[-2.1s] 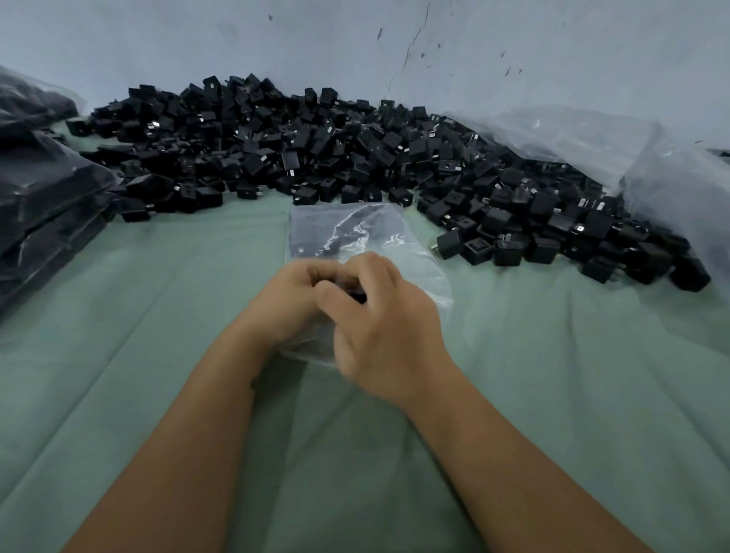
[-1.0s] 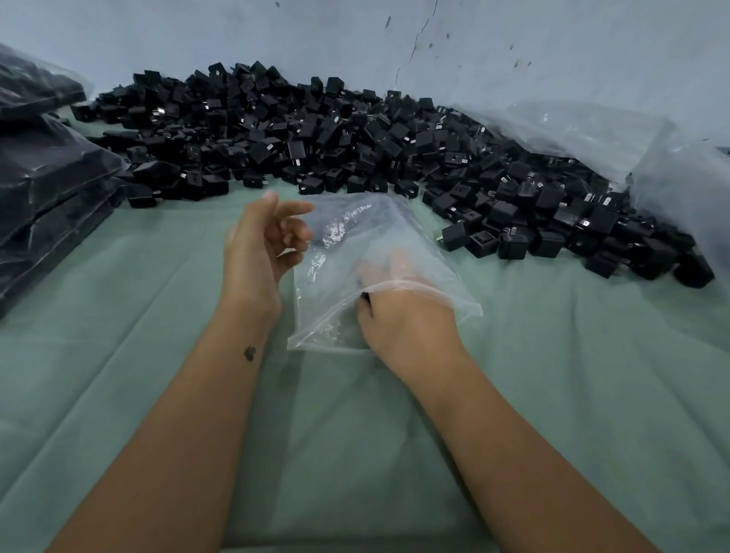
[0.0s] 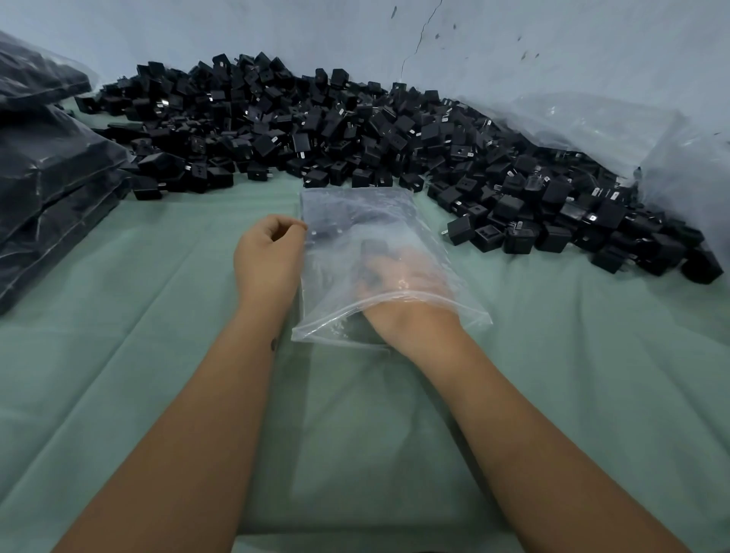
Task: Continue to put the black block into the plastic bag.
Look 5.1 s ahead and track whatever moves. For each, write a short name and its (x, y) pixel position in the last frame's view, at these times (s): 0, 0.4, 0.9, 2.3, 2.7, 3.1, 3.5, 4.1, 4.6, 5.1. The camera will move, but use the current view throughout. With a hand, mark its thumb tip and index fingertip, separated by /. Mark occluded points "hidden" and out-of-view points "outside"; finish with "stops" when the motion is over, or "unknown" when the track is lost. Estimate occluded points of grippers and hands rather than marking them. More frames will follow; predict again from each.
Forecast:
clear plastic zip bag: (367, 265) (371, 265) (376, 259) (377, 230) (376, 229) (372, 239) (391, 254) (378, 263) (378, 264) (368, 246)
black charger blocks: (372, 255) (349, 242) (330, 234) hidden hidden hidden hidden hidden hidden hidden
black charger blocks: hidden hidden hidden (372, 276) (361, 282) (369, 290) (376, 296) (399, 244) (372, 236) (362, 230)
left hand: (297, 230)/(308, 228) (299, 231)/(312, 231) (350, 264)/(365, 257) (374, 278)/(389, 286) (353, 250)/(354, 250) (365, 241)/(351, 245) (400, 265)/(385, 281) (293, 208)/(318, 232) (301, 214)/(321, 232) (376, 280)/(389, 289)
right hand: (357, 273)/(359, 280) (348, 263)/(345, 248) (330, 342)/(356, 354) (376, 283)/(372, 260) (366, 298)/(354, 268) (396, 298)/(373, 266) (372, 276)/(374, 280) (395, 269)/(393, 269) (375, 260)/(377, 264) (369, 258)/(364, 292)

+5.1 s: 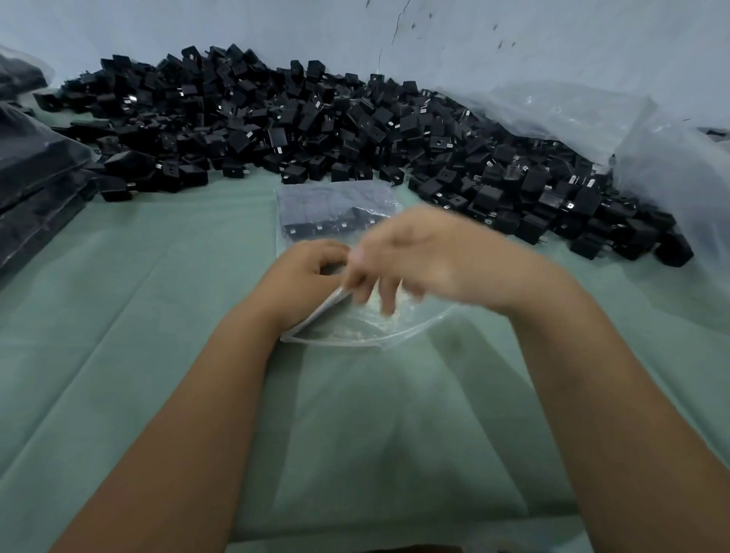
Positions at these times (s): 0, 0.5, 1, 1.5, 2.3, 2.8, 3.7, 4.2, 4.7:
clear plastic zip bag: (348, 242) (363, 262) (364, 257) (362, 239) (358, 239) (365, 240) (357, 259) stops
black charger blocks: (457, 230) (456, 230) (492, 214) (346, 283) (363, 276) (382, 267) (390, 243) (388, 230) (381, 222)
left hand: (357, 276)/(371, 285) (369, 245)/(385, 273) (389, 281)/(385, 297) (351, 262)/(360, 269) (356, 243)/(359, 249) (374, 263)/(379, 262) (290, 232)/(294, 222) (287, 243)/(286, 223) (286, 249)/(290, 225)
right hand: (346, 255)/(343, 289) (450, 239)/(448, 209) (475, 188)/(474, 169) (346, 262)/(357, 263) (377, 297)/(366, 274) (366, 282)/(363, 268) (370, 269)/(378, 272) (373, 250)/(382, 273) (365, 250)/(380, 237)

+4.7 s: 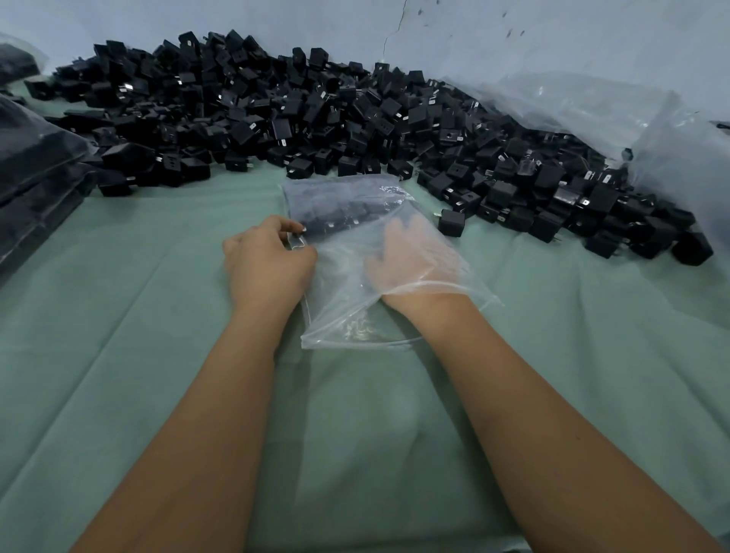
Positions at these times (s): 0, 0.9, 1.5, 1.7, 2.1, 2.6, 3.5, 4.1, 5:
clear plastic zip bag: (371, 260) (363, 264) (358, 241) (359, 237) (348, 237) (361, 226) (356, 239) stops
black charger blocks: (452, 223) (450, 221) (449, 220) (447, 225) (423, 212) (352, 266) (316, 257) (292, 235) (292, 229)
left hand: (295, 248)/(299, 222) (322, 244)/(332, 239) (320, 254)/(311, 224) (345, 253)/(343, 240) (370, 300)/(367, 268) (352, 237)/(344, 243) (260, 236)/(271, 225) (291, 227)/(268, 220) (285, 232)/(270, 224)
right hand: (376, 248)/(391, 235) (380, 238)/(385, 225) (453, 219)/(448, 182) (444, 232)/(445, 204) (413, 211)/(422, 199) (339, 267)/(351, 252) (325, 280)/(339, 304) (299, 263)/(297, 273) (500, 229)/(526, 197)

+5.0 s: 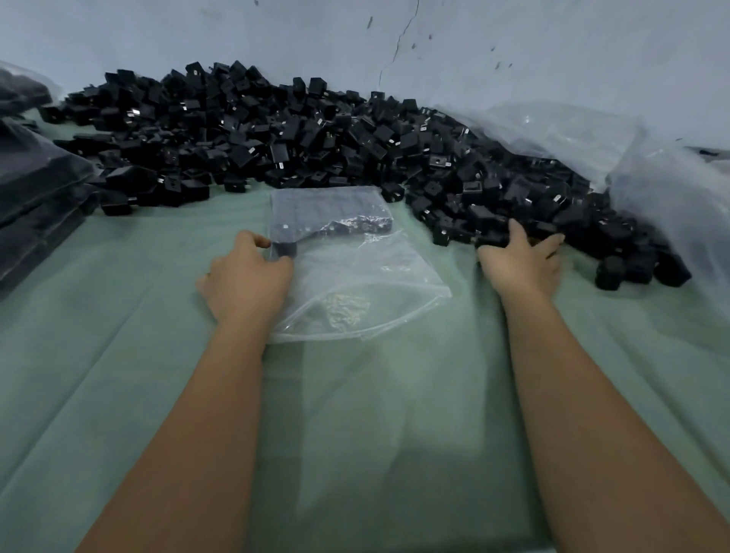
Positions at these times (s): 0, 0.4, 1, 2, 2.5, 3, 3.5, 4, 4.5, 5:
clear plastic zip bag: (344, 262) (349, 266) (352, 264) (350, 263) (345, 263) (346, 261) (347, 261) (352, 264) (348, 257) (344, 237)
black charger blocks: (490, 239) (474, 255) (481, 239) (347, 299) (347, 289) (316, 259) (311, 262) (312, 257) (313, 253) hidden
black charger blocks: hidden hidden (434, 258) (434, 258) (434, 258) (434, 258) (434, 258) (434, 258) (457, 239) (345, 286)
left hand: (278, 251)/(264, 243) (300, 234)/(306, 227) (364, 297)/(380, 266) (275, 198)/(306, 212) (248, 237)/(266, 225) (275, 248)/(280, 229) (307, 252)/(320, 236) (306, 270)/(324, 257) (385, 343)/(388, 280) (340, 267)/(346, 271)
right hand: (487, 250)/(512, 219) (464, 266)/(473, 230) (472, 248)/(485, 227) (342, 304)/(363, 319) (352, 299)/(365, 319) (315, 284)/(316, 295) (317, 281)/(314, 279) (475, 237)/(465, 212) (447, 246)/(457, 211) (338, 299)/(342, 266)

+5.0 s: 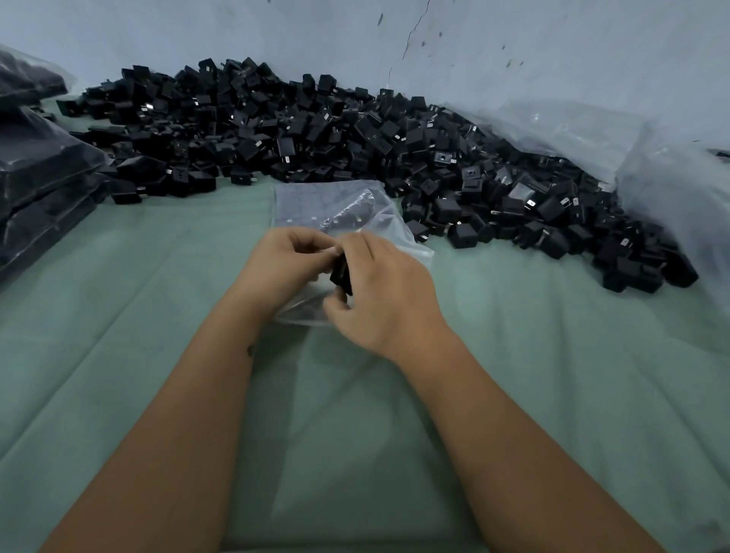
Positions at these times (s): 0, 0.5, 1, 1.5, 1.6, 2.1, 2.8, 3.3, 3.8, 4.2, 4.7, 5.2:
clear plastic zip bag: (342, 226) (349, 236) (344, 250) (344, 249) (344, 250) (347, 251) (349, 252) (350, 251) (350, 252) (333, 233) (357, 255) (352, 248)
black charger blocks: (341, 274) (335, 266) (353, 281) (347, 280) (344, 284) (337, 265) (326, 255) (328, 254) (334, 253) (336, 238) hidden hidden
left hand: (339, 257)/(345, 261) (347, 238)/(348, 235) (259, 202)/(294, 217) (274, 215)/(297, 215) (276, 215)/(300, 213) (302, 216)/(321, 215) (306, 221)/(321, 220) (312, 228)/(326, 227) (318, 231)/(335, 229) (331, 255)/(341, 248) (326, 250)/(338, 246) (376, 300)/(384, 279)
right hand: (335, 287)/(340, 255) (351, 285)/(339, 258) (356, 274)/(363, 296) (340, 274)/(360, 305) (339, 275)/(353, 306) (325, 265)/(327, 266) (315, 264)/(321, 243) (318, 260)/(324, 250) (324, 271)/(327, 241) (319, 246)/(361, 282) (458, 245)/(470, 204) (444, 246)/(467, 233)

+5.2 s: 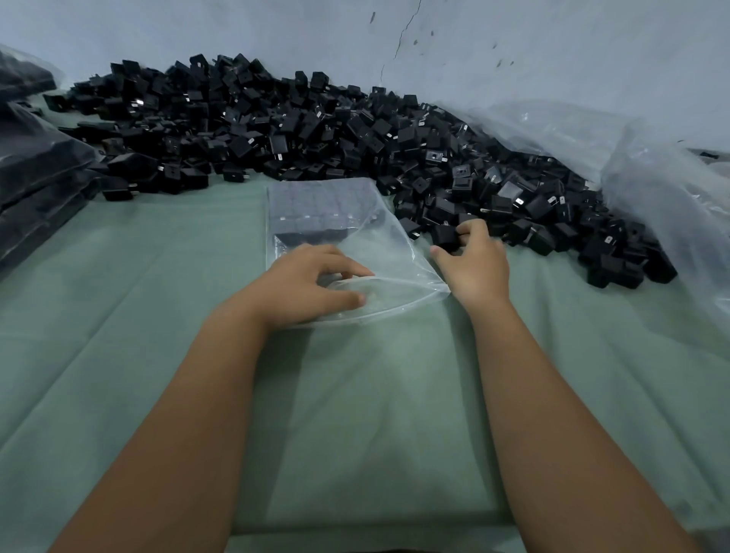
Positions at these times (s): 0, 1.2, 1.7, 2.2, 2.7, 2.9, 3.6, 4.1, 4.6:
black charger blocks: (447, 237) (344, 273) (354, 268) (356, 275) (358, 249) (363, 236) (364, 226) (363, 233) (363, 238)
left hand: (367, 297)/(376, 276) (333, 237)/(337, 240) (259, 195)/(290, 220) (251, 211)/(275, 220) (266, 219)/(284, 224) (265, 218)/(286, 225) (273, 223)/(293, 228) stops
right hand: (435, 243)/(457, 231) (345, 271)/(347, 246) (362, 263)/(358, 264) (347, 276)/(361, 309) (342, 260)/(346, 261) (337, 256)/(351, 238) (342, 251)/(354, 226) (342, 253)/(346, 235) (343, 257)/(346, 249)

